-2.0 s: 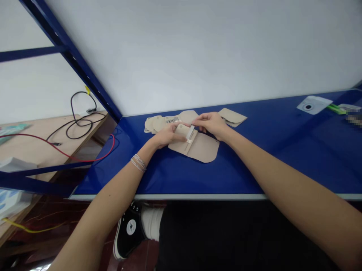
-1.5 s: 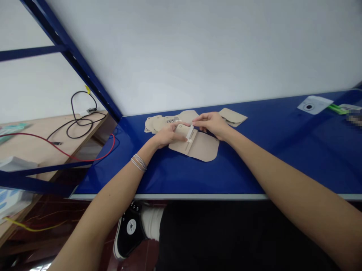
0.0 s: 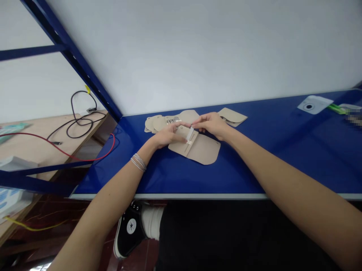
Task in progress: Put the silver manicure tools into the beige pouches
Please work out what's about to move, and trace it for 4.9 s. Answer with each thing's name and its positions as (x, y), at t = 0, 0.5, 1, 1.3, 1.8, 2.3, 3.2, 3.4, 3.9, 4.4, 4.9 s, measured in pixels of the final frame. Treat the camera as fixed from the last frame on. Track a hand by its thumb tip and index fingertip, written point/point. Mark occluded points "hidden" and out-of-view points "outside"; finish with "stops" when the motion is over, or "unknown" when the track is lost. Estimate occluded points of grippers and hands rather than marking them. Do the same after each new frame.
beige pouch: (194, 145) (194, 145) (194, 146) (193, 144) (194, 144) (194, 144) (193, 142) (193, 141) (193, 139) stops

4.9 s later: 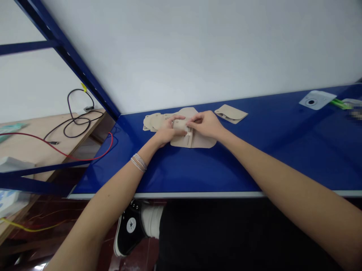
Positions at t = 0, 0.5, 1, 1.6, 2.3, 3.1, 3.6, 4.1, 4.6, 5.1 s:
beige pouch: (192, 135) (173, 113) (176, 116) (178, 117) (193, 140) (186, 140) stops
flat silver manicure tool: (188, 131) (168, 112) (171, 116) (171, 116) (187, 135) (182, 133) stops
silver nail clipper: hidden (189, 129) (189, 131) (205, 111) (196, 117) (186, 127) (184, 129) (181, 131) stops
left hand: (187, 134)/(185, 119) (165, 113)/(155, 104) (169, 115)/(160, 106) (172, 116)/(160, 107) (184, 132)/(186, 115) (183, 127)/(184, 124) (182, 129)/(182, 126) (183, 130)/(184, 126) (183, 128)/(184, 125) (182, 126)/(183, 124)
right hand: (188, 124)/(189, 125) (194, 121)/(194, 120) (187, 131)/(188, 125) (200, 114)/(205, 107) (190, 116)/(192, 117) (188, 127)/(191, 125) (187, 126)/(186, 127) (186, 128)/(185, 129) (186, 127)/(183, 128) (186, 126)/(185, 123)

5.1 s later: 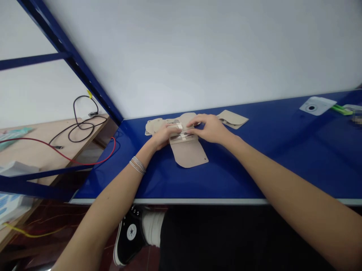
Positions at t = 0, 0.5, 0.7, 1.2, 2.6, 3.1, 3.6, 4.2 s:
beige pouch: (187, 147) (185, 148) (183, 147) (181, 142) (173, 140) (181, 149) (185, 148) (185, 150)
flat silver manicure tool: (183, 139) (181, 141) (180, 140) (179, 135) (170, 133) (181, 142) (184, 141) (184, 143)
silver nail clipper: (182, 135) (177, 137) (177, 137) (175, 132) (166, 130) (176, 137) (178, 138) (178, 140)
silver nail clipper: hidden hidden hidden hidden (188, 133) (195, 128) (193, 123) (187, 134)
left hand: (183, 131)/(185, 130) (184, 131)/(186, 132) (183, 130)/(185, 130) (182, 126)/(179, 122) (169, 119)/(173, 121) (178, 132)/(184, 128) (182, 133)/(184, 130) (185, 135)/(185, 129)
right hand: (188, 131)/(187, 129) (183, 133)/(183, 133) (184, 128)/(184, 129) (192, 123)/(191, 123) (187, 134)/(184, 131) (195, 132)/(187, 126) (196, 121)/(192, 121) (192, 131)/(188, 133)

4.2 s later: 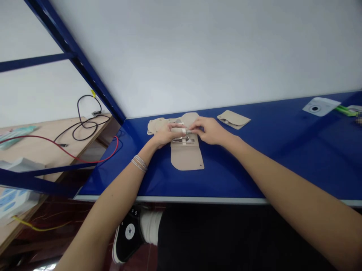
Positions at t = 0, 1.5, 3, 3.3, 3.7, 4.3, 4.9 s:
right hand: (193, 130)/(190, 132) (192, 132)/(188, 134) (191, 132)/(190, 133) (192, 132)/(191, 133) (187, 134)/(185, 135) stops

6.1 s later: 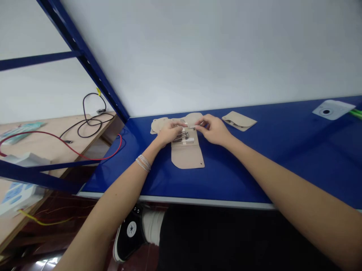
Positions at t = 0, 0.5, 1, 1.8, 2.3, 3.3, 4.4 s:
beige pouch: (186, 148) (189, 149) (188, 150) (190, 151) (190, 152) (193, 149) (190, 154)
left hand: (183, 130)/(187, 128) (186, 130)/(189, 128) (186, 132)/(189, 129) (188, 133)/(191, 128) (188, 133)/(190, 128) (190, 135)/(192, 126) (190, 131)/(190, 128)
right hand: (197, 126)/(197, 125) (196, 130)/(192, 129) (197, 130)/(191, 130) (195, 131)/(192, 130) (195, 132)/(190, 133) (197, 129)/(190, 129) (190, 131)/(188, 129)

